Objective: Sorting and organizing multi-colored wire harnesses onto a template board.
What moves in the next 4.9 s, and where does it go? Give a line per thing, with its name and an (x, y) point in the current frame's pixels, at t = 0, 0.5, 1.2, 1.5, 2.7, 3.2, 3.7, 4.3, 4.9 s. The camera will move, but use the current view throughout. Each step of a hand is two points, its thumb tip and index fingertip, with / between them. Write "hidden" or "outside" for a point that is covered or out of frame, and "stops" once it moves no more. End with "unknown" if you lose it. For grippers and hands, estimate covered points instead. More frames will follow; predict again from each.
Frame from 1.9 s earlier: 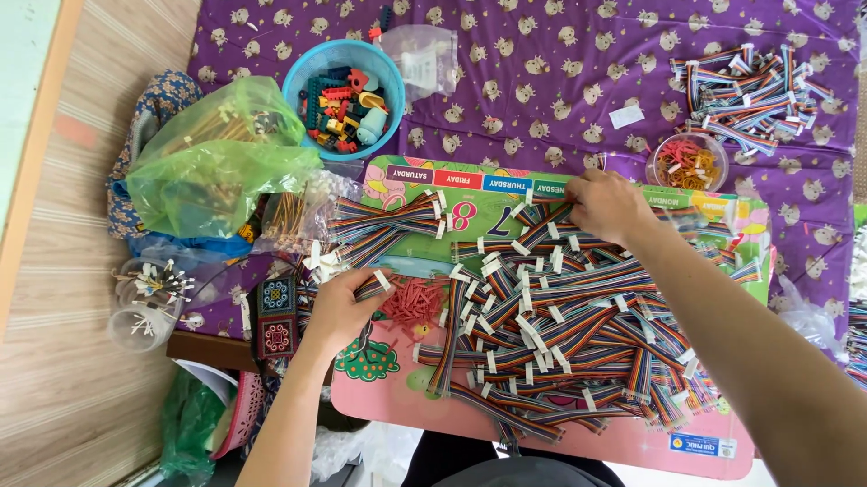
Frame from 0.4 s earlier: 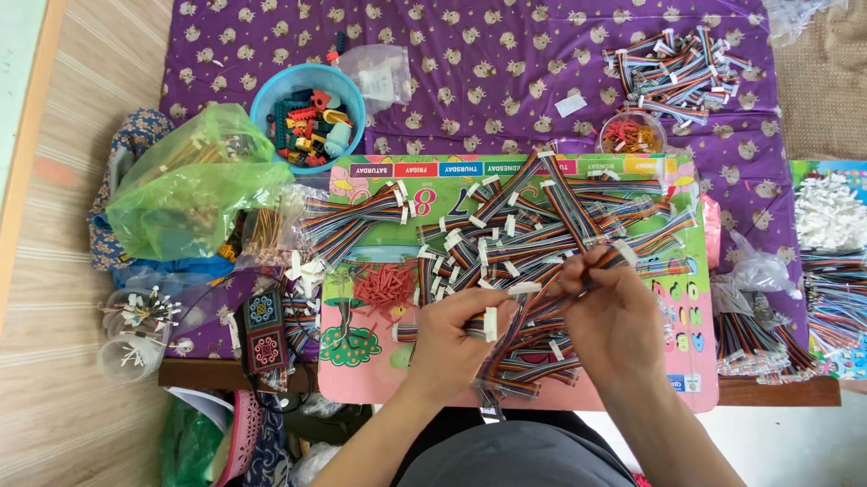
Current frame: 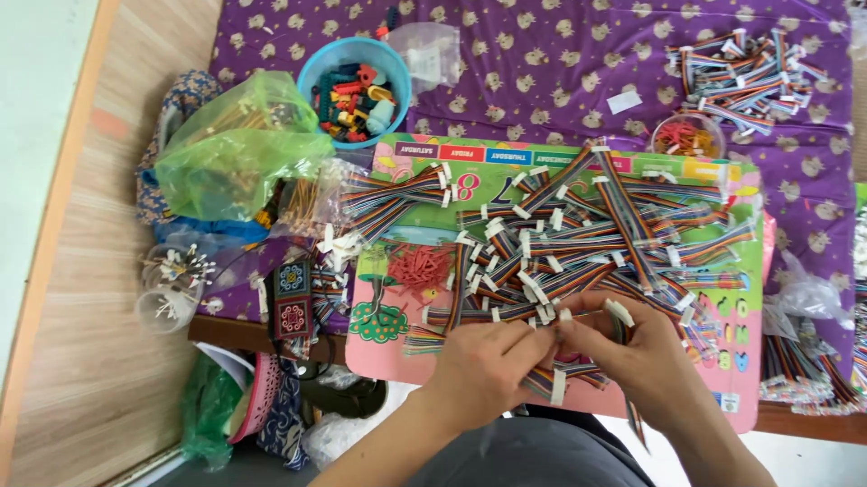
rainbow wire harness with wide white connector: (522, 379) (357, 306) (410, 339) (425, 357) (431, 359) (437, 355) (448, 345) (406, 200) (364, 306)
rainbow wire harness: (522, 372) (492, 379) (428, 392) (454, 413) (439, 354) (445, 351) (450, 345) (385, 195) (396, 191)
rainbow wire harness: (627, 372) (592, 366) (526, 375) (543, 393) (556, 386) (549, 386) (547, 362) (545, 378) (529, 353)
left hand: (521, 367)/(548, 343) (378, 300)/(386, 284) (457, 326)/(465, 316) (476, 380)/(472, 319) (452, 363)/(487, 323) (495, 396)/(502, 321) (486, 352)/(504, 325) (436, 200)/(445, 184) (401, 309)/(398, 300)
right hand: (563, 322)/(556, 314) (548, 334)/(527, 338) (476, 316)/(466, 328) (491, 338)/(486, 342) (490, 350)/(477, 348) (495, 341)/(489, 346) (495, 349)/(482, 350) (515, 297)/(485, 285) (510, 323)/(498, 308)

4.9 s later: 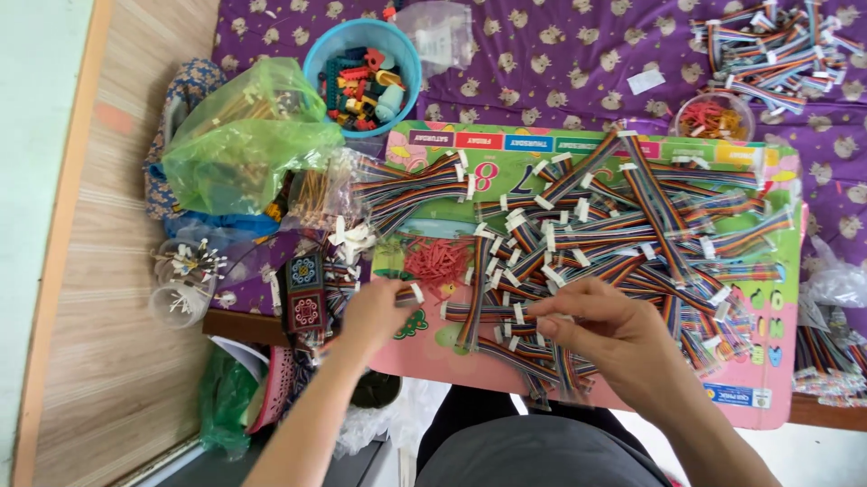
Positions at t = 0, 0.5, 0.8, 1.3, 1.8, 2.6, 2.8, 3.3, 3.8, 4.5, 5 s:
rainbow wire harness with wide white connector: (379, 303) (383, 330) (402, 311) (470, 347) (458, 362) (467, 349) (473, 344) (481, 341) (424, 184) (380, 266) (377, 258)
rainbow wire harness: (562, 358) (528, 348) (503, 314) (491, 329) (472, 336) (483, 339) (478, 337) (479, 338) (412, 181) stops
rainbow wire harness: (474, 294) (474, 294) (474, 294) (474, 294) (474, 294) (474, 294) (474, 294) (474, 294) (474, 294) (442, 312) (484, 383)
left hand: (418, 306)/(414, 296) (423, 325)/(409, 303) (448, 300)/(450, 297) (510, 358)/(530, 304) (498, 355)/(523, 303) (519, 416)/(535, 308) (509, 350)/(536, 313) (523, 351)/(540, 321) (463, 178)/(471, 166) (412, 253)/(409, 243) (407, 252)/(402, 240)
right hand: (541, 327)/(527, 310) (565, 340)/(541, 337) (540, 332)/(535, 322) (540, 330)/(544, 299) (539, 328)/(523, 327) (538, 330)/(531, 355) (535, 340)/(526, 368) (530, 339)/(530, 377) (487, 235)/(487, 230) (476, 257)/(483, 248) (534, 278)/(514, 275)

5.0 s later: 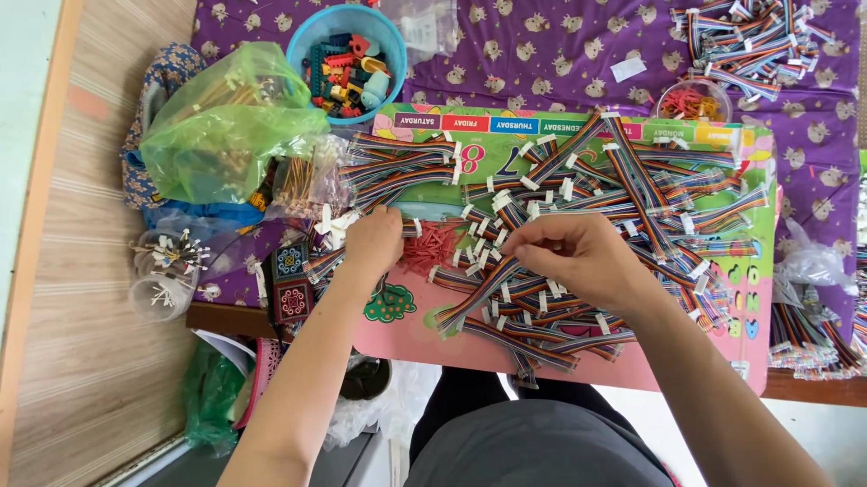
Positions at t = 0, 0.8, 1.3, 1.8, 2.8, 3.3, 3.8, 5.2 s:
rainbow wire harness with wide white connector: (366, 243) (385, 229) (420, 255) (436, 276) (448, 300) (458, 307) (450, 289) (422, 145)
rainbow wire harness: (477, 294) (448, 312) (444, 260) (465, 250) (448, 274) (444, 276) (463, 274) (408, 152)
left hand: (396, 237)/(391, 225) (417, 226)/(409, 238) (471, 257)/(475, 244) (486, 278)/(489, 244) (491, 287)/(506, 260) (472, 301)/(504, 261) (509, 326)/(518, 255) (459, 153)/(452, 132)
right hand: (522, 251)/(503, 250) (481, 266)/(473, 267) (465, 246)/(470, 241) (505, 256)/(497, 239) (509, 280)/(492, 276) (513, 281)/(499, 280) (518, 278)/(499, 277) (624, 156)/(641, 122)

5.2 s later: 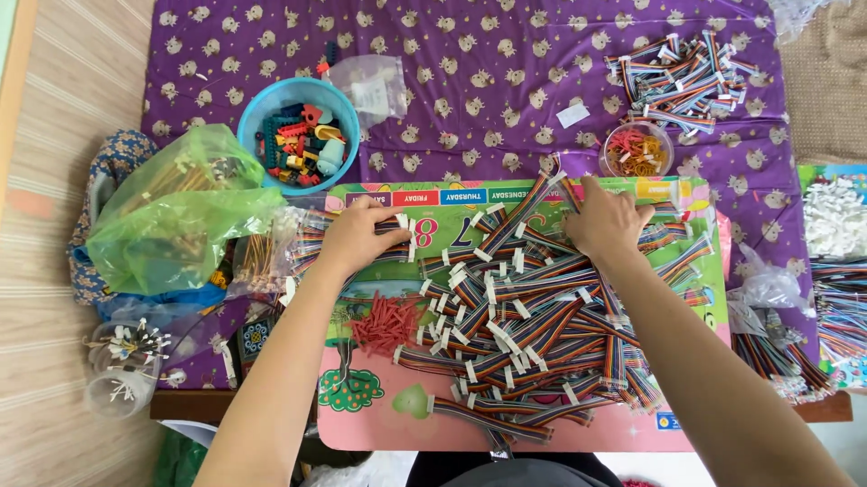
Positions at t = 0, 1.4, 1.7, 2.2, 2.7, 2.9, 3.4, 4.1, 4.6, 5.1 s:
rainbow wire harness with wide white connector: (373, 230) (429, 473) (334, 379) (344, 382) (393, 441) (404, 457) (387, 451) (390, 449) (402, 440) (423, 418)
rainbow wire harness: (583, 216) (453, 451) (434, 456) (424, 445) (400, 417) (416, 430) (396, 422) (401, 412) (410, 412) (423, 409)
rainbow wire harness: (596, 250) (547, 440) (536, 439) (520, 440) (490, 445) (509, 440) (518, 443) (520, 449) (527, 433) (523, 437)
left hand: (410, 235)/(403, 213) (458, 455)/(474, 426) (375, 363)/(361, 350) (380, 362)/(370, 355) (432, 419)/(438, 413) (447, 434)/(457, 421) (451, 444)/(453, 409) (451, 436)/(460, 409) (444, 447)/(463, 383) (467, 429)/(472, 389)
right hand: (572, 219)/(584, 185) (498, 411)/(497, 413) (490, 420)/(485, 426) (470, 418)/(467, 425) (440, 392)/(440, 412) (457, 396)/(455, 398) (456, 422)/(455, 360) (466, 414)/(457, 418) (469, 407)/(458, 417) (466, 415)/(466, 440)

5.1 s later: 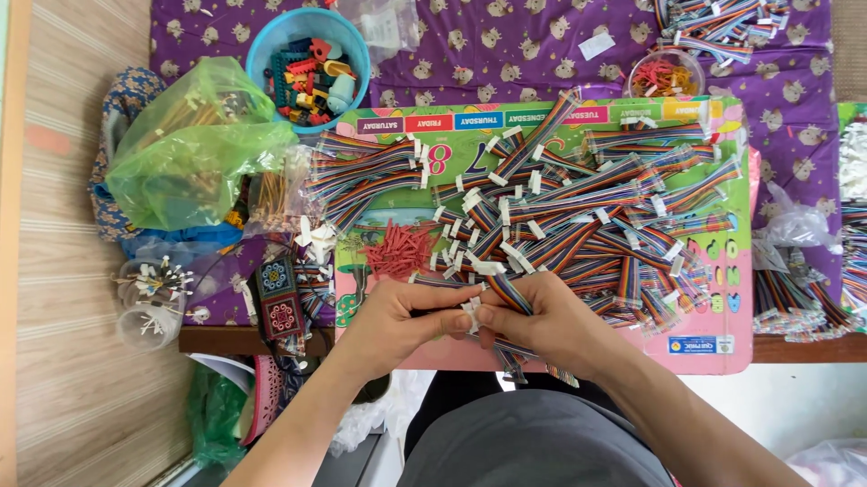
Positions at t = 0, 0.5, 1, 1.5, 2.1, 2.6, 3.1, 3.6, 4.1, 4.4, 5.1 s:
rainbow wire harness with wide white connector: (431, 314) (378, 168) (330, 258) (347, 257) (334, 260) (333, 263) (408, 321) (397, 330) (406, 342) (410, 350) (414, 337)
rainbow wire harness: (431, 311) (365, 168) (366, 165) (366, 165) (366, 165) hidden hidden hidden hidden hidden hidden
rainbow wire harness: (528, 318) (531, 293) (518, 334) (522, 292) (449, 292) (432, 289) (432, 313) (413, 277) (397, 321) (399, 322) (417, 328)
left hand: (474, 323)/(479, 288) (417, 154)/(418, 142) (355, 254)/(351, 245) (374, 257)/(375, 250) (354, 260)/(355, 251) (386, 264)/(388, 238) (446, 294)/(463, 284) (454, 338)/(468, 300) (443, 350)/(470, 304) (418, 344)/(465, 302) (456, 341)/(477, 293)
right hand: (472, 311)/(473, 333) (528, 238)/(484, 224) (489, 276)/(476, 232) (547, 233)/(547, 233) (511, 297)/(502, 287) (483, 284)/(474, 278) (480, 296)/(467, 301) (462, 341)/(464, 350) (474, 323)/(482, 287) (475, 324)/(472, 351) (483, 326)/(468, 320)

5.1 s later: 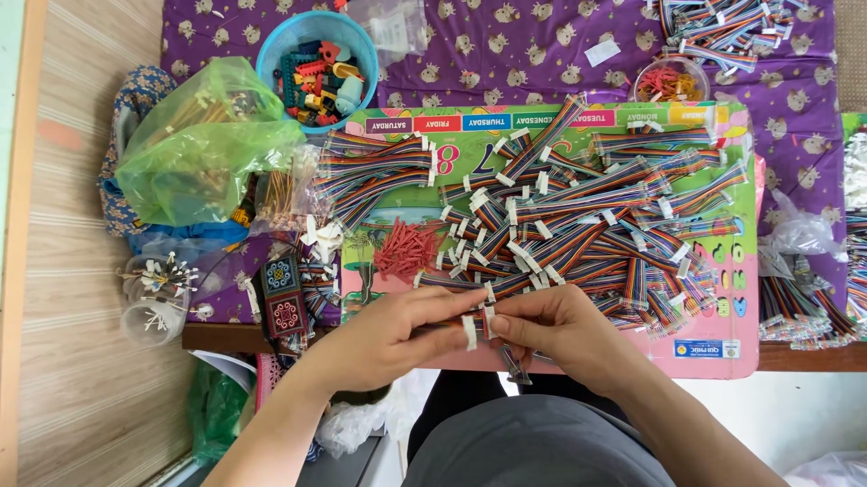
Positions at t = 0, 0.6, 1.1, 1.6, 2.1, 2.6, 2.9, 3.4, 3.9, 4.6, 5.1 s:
rainbow wire harness with wide white connector: (427, 331) (432, 315) (391, 170) (347, 267) (345, 260) (414, 315) (418, 311) (418, 322) (424, 325) (438, 315) (394, 206)
rainbow wire harness: (433, 319) (432, 311) (371, 167) (378, 162) stops
rainbow wire harness: hidden hidden (502, 341) (487, 373) (452, 318) (430, 303) (432, 294) (426, 301) (429, 302) (434, 310) (381, 202)
left hand: (469, 336)/(490, 290) (467, 323)/(475, 292) (431, 171)/(428, 149) (385, 264)/(370, 251) (373, 258)/(370, 249) (451, 304)/(465, 294) (475, 307)/(475, 270) (468, 309)/(475, 283) (479, 316)/(485, 284) (477, 322)/(492, 287) (427, 205)/(438, 191)
right hand: (494, 324)/(479, 318) (480, 318)/(465, 320) (468, 334)/(447, 319) (459, 386)/(445, 383) (497, 335)/(507, 347) (471, 304)/(465, 316) (479, 285)/(474, 296) (484, 307)/(475, 310) (492, 300)/(477, 306) (492, 316)/(472, 316) (486, 310)/(478, 306)

